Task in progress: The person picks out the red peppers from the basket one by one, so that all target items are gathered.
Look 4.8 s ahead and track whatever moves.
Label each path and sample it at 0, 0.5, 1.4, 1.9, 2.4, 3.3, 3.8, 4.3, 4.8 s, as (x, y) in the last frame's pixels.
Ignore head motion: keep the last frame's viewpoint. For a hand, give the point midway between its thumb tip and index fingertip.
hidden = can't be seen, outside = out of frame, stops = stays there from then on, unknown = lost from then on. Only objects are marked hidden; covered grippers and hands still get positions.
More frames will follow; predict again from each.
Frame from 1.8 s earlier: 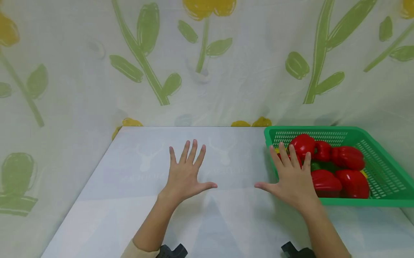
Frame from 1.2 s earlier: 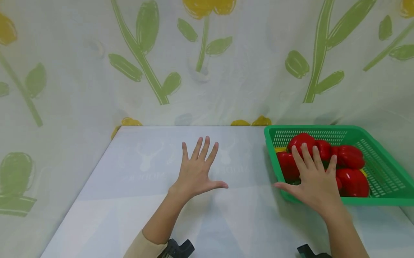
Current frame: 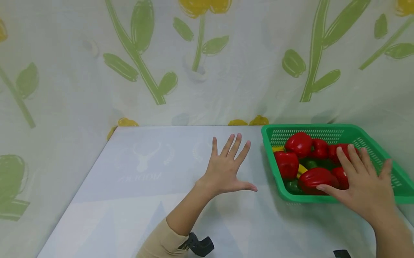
right hand: (329, 167) (352, 166) (390, 173) (399, 180) unknown

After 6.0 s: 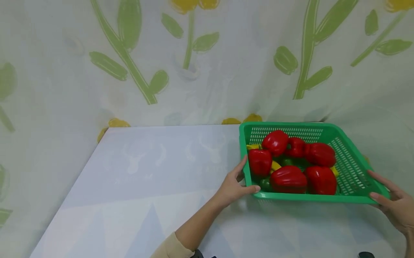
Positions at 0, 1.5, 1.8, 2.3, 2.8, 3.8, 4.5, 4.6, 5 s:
left hand: (252, 170) (252, 172) (252, 173) (250, 172) (248, 173) (244, 156) (276, 162) (280, 165) (286, 174)

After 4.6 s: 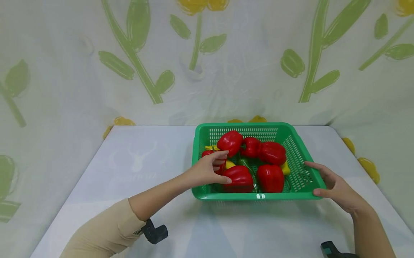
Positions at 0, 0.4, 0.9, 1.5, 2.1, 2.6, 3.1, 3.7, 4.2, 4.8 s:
red bell pepper: (237, 179) (237, 179) (239, 180) (231, 165) (210, 142) (189, 126) (178, 130) (177, 143) stops
left hand: (228, 166) (236, 174) (239, 180) (230, 164) (206, 139) (184, 123) (174, 127) (172, 139) stops

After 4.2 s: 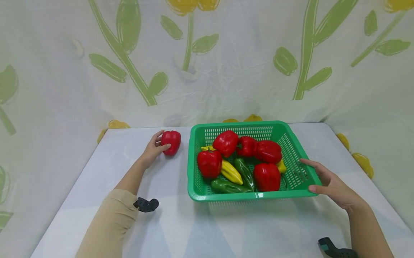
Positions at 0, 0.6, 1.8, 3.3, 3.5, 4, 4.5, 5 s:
left hand: (165, 139) (167, 139) (175, 135) (214, 157) (215, 160) (215, 162) (213, 160) (215, 159)

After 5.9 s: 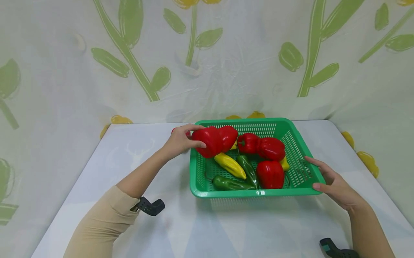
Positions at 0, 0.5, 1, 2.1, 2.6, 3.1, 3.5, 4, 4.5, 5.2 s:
red bell pepper: (207, 142) (196, 132) (204, 131) (189, 125) (167, 134) (157, 150) (156, 154) (152, 155) (152, 155) (156, 144)
left hand: (204, 136) (180, 128) (194, 121) (185, 121) (163, 129) (153, 146) (153, 149) (149, 149) (148, 152) (153, 140)

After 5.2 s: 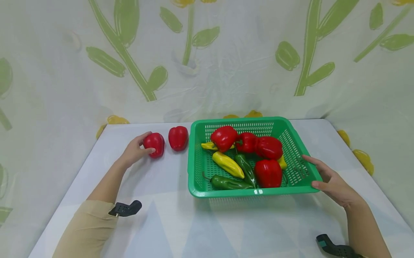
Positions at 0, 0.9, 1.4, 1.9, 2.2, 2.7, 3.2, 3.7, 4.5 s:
red bell pepper: (154, 145) (159, 139) stops
red bell pepper: (224, 138) (224, 138) (224, 138) (224, 138) (224, 138) (224, 138) (224, 138) (226, 136) (223, 149)
left hand: (151, 141) (154, 135) (151, 129) (157, 119) (169, 116) (199, 131) (221, 136) (226, 137) (224, 150)

